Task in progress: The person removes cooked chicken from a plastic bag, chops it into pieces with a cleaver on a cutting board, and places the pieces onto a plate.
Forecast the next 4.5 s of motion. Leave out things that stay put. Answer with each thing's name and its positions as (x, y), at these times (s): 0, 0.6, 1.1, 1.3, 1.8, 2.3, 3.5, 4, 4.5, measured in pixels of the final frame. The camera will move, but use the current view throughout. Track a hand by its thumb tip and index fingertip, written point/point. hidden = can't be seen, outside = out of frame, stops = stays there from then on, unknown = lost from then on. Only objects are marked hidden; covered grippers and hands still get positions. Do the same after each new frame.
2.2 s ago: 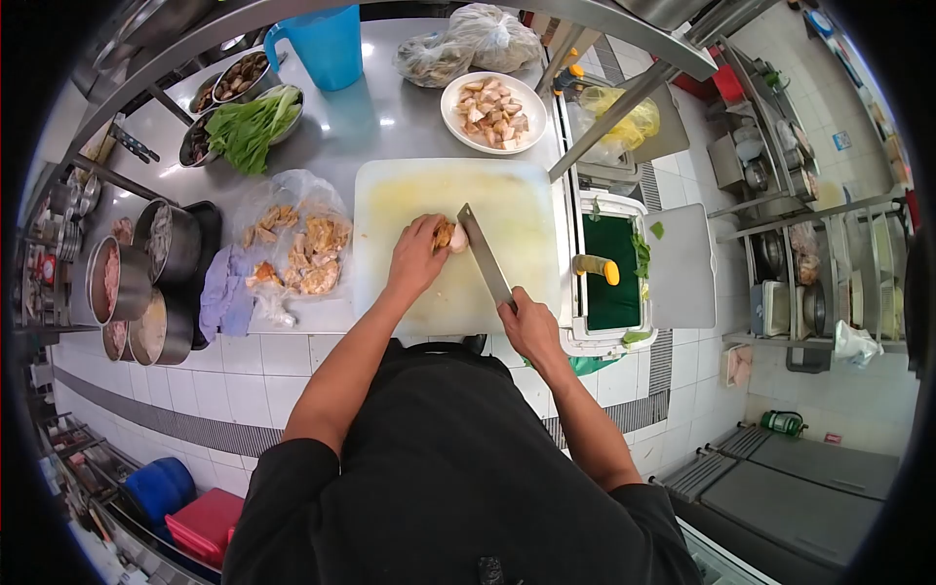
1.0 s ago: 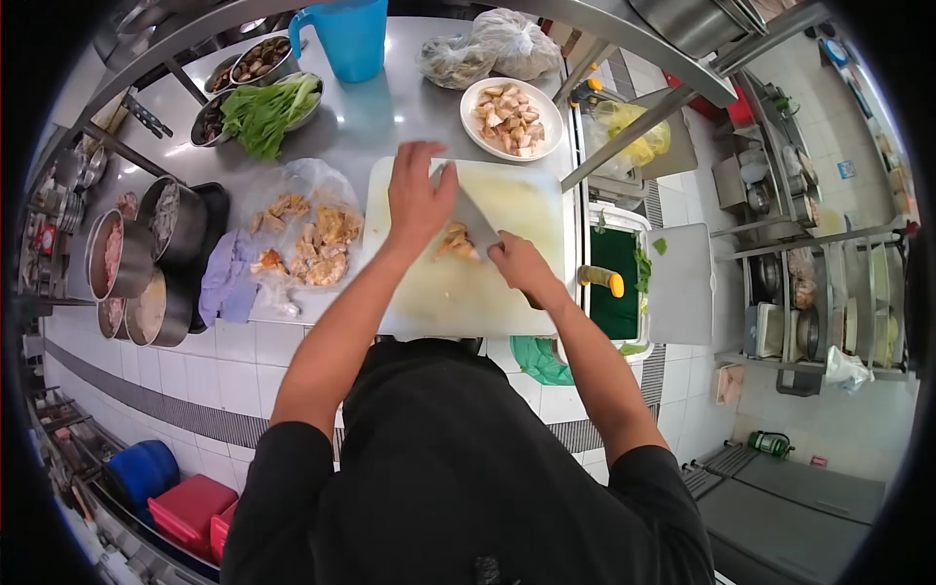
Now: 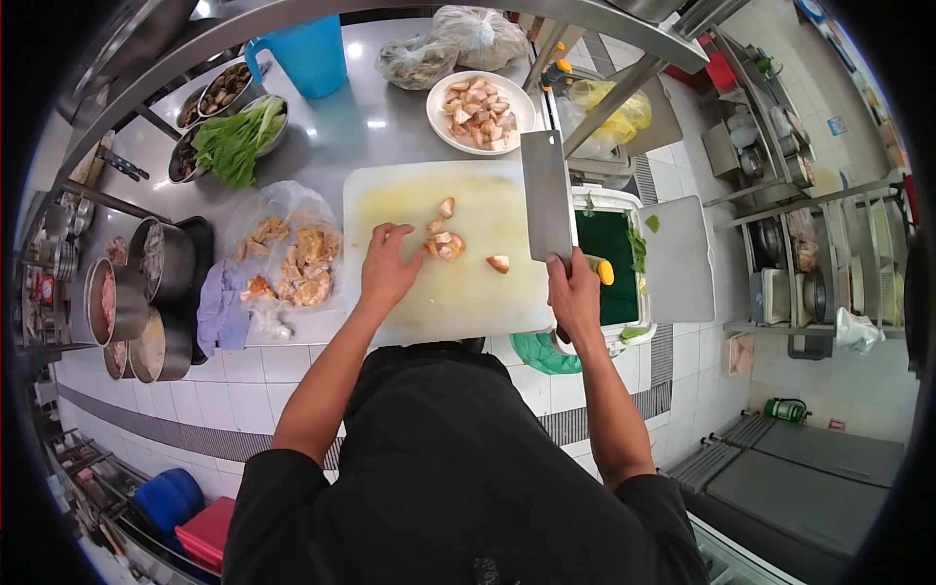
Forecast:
steel cleaver: (548, 209) (522, 280) (504, 188) (525, 119) (495, 182) (489, 242) (475, 256) (473, 288) (528, 273)
browned chicken chunk: (446, 244) (461, 244) (492, 157) (489, 121) hidden hidden hidden hidden hidden
long chicken piece with orange skin: (257, 290) (257, 290) (257, 290) (257, 290) (257, 290) (249, 276) (417, 231) (470, 228) (475, 241)
left hand: (421, 255)/(408, 229) (450, 273)/(465, 224) (486, 173)/(481, 136) (476, 152)/(462, 130) (390, 300)/(390, 285) (250, 286)/(242, 274) (409, 253)/(403, 237) (395, 241)/(390, 232) (464, 252)/(469, 240)
right hand: (549, 260)/(553, 266) (523, 309)/(522, 316) (505, 209)/(503, 216) (522, 138)/(528, 146) (506, 220)/(507, 225) (500, 278)/(499, 279) (501, 302)/(511, 299) (501, 327)/(514, 324) (537, 319)/(547, 322)

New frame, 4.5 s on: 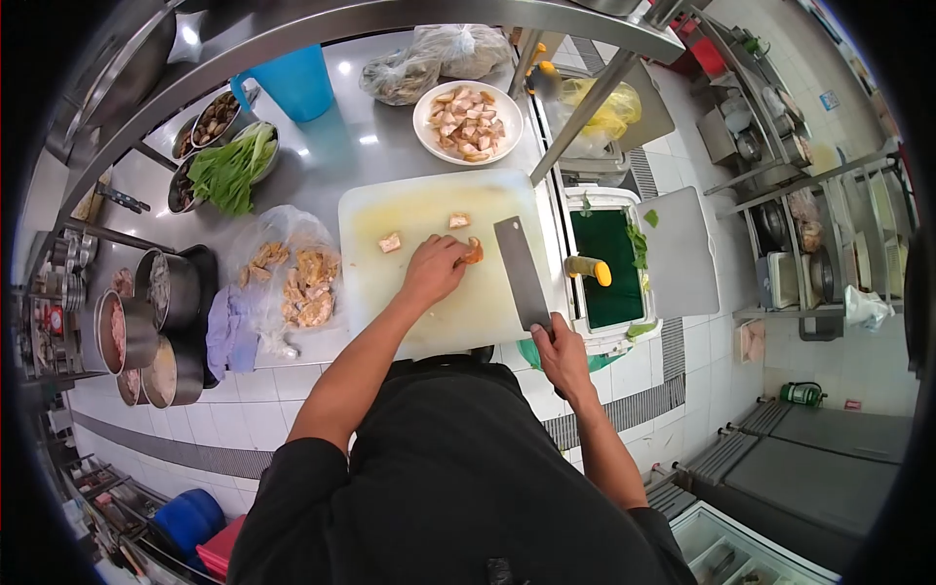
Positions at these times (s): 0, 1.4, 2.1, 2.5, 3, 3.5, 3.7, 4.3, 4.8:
steel cleaver: (524, 281) (464, 244) (475, 246) (462, 186) (491, 233) (471, 259) (477, 226) (514, 134) (508, 247)
long chicken piece with orange skin: (469, 253) (435, 272) (445, 265) (432, 267) (432, 267) (451, 230) (462, 186) hidden hidden
left hand: (460, 264)/(464, 252) (428, 287)/(436, 279) (441, 271)/(446, 254) (418, 282)/(415, 277) (411, 304)/(382, 253) (451, 253)/(444, 207) (456, 209)/(452, 172) (441, 276)/(442, 271) (403, 191)/(400, 179)
right hand: (535, 326)/(546, 328) (489, 288)/(497, 285) (494, 293)/(504, 292) (483, 249)/(491, 241) (507, 265)/(513, 266) (481, 285)/(485, 289) (486, 248)/(488, 251) (517, 175)/(523, 164) (518, 286)/(518, 279)

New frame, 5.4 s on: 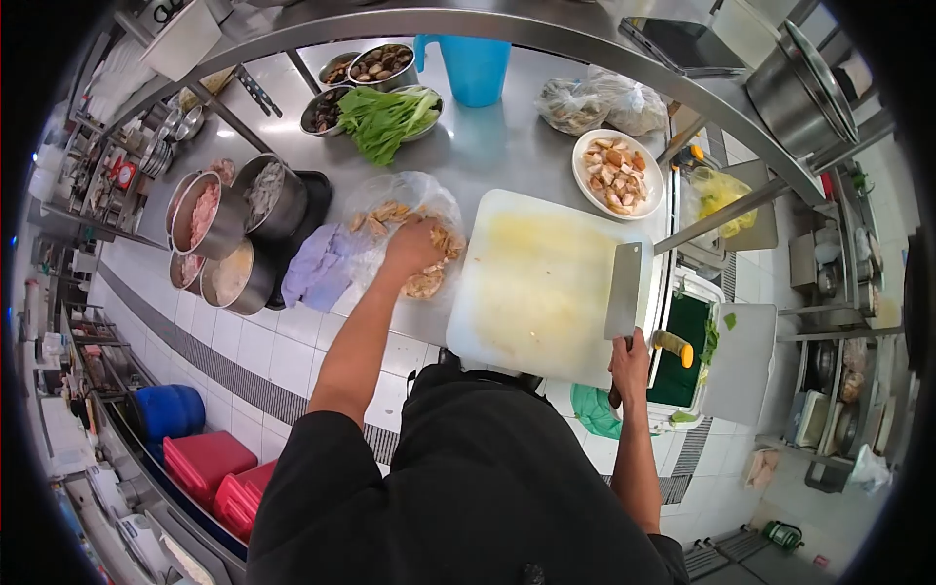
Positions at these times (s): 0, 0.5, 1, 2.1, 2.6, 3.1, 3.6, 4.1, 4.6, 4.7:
steel cleaver: (623, 301) (623, 301) (595, 295) (613, 241) (597, 243) (590, 274) (601, 294) (656, 208) (591, 293) (590, 293)
pale chicken chunk: (436, 238) (395, 219) (559, 303) (562, 303) (562, 305) (558, 306) (589, 261) hidden hidden hidden
left hand: (438, 250)/(434, 220) (381, 216)/(380, 204) (540, 295)/(542, 281) (544, 315)/(545, 303) (541, 316)/(542, 308) (537, 314)/(539, 295) (584, 278)/(592, 244) (542, 313)/(549, 294) (425, 291)/(419, 269) (424, 295)/(419, 269)
right hand: (620, 335)/(620, 336) (617, 336)/(621, 334) (595, 342)/(604, 346) (600, 311)/(607, 313) (595, 308)/(603, 309) (590, 319)/(595, 319) (599, 320)/(597, 325) (650, 251)/(649, 259) (592, 332)/(591, 333) (591, 331)/(589, 333)

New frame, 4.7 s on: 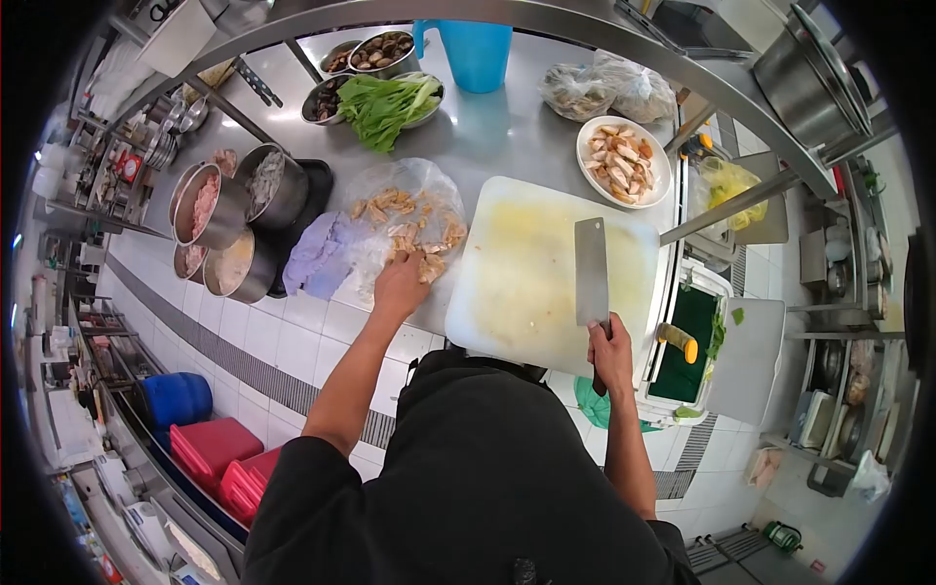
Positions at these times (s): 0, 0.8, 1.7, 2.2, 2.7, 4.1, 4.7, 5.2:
steel cleaver: (592, 284) (608, 287) (568, 249) (542, 269) (589, 320) (594, 273) (603, 284) (613, 290)
golden-skinned chicken piece: (414, 263) (554, 276) (550, 293) (554, 295) (576, 281) hidden hidden hidden
handful of chicken scraps: hidden (392, 207) (392, 207) (392, 207) (392, 207) (401, 209) (414, 231) (403, 241)
left hand: (423, 283)/(419, 257) (554, 290)/(563, 273) (538, 308)/(540, 298) (536, 314)/(535, 307) (563, 301)/(573, 267) (407, 230)/(407, 198) (440, 253)/(430, 222) (404, 232)/(403, 225)
right hand: (592, 323)/(590, 325) (604, 335)/(607, 330) (579, 300)/(587, 297) (561, 310)/(572, 309) (591, 352)/(588, 361) (594, 318)/(601, 310) (601, 326)/(601, 323) (611, 327)/(610, 329)

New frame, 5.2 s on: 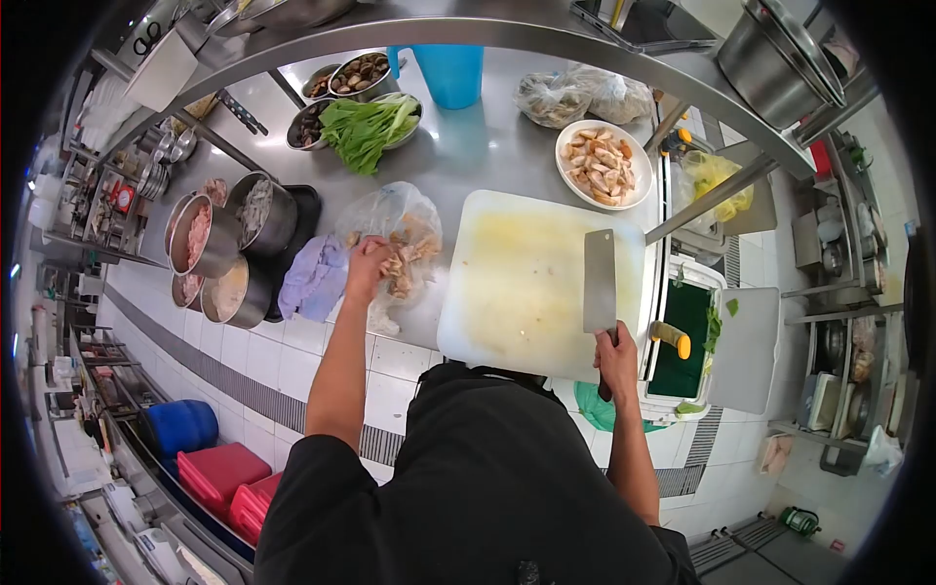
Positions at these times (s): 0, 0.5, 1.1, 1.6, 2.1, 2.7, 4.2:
handful of chicken scraps: (390, 260) (411, 250) (538, 162) hidden hidden hidden hidden
left hand: (392, 251)/(391, 245) (411, 258)/(411, 241) (545, 170)/(542, 162) (527, 113)/(523, 108) (409, 287)/(400, 255) (411, 259)/(412, 241) (429, 164)/(426, 145)

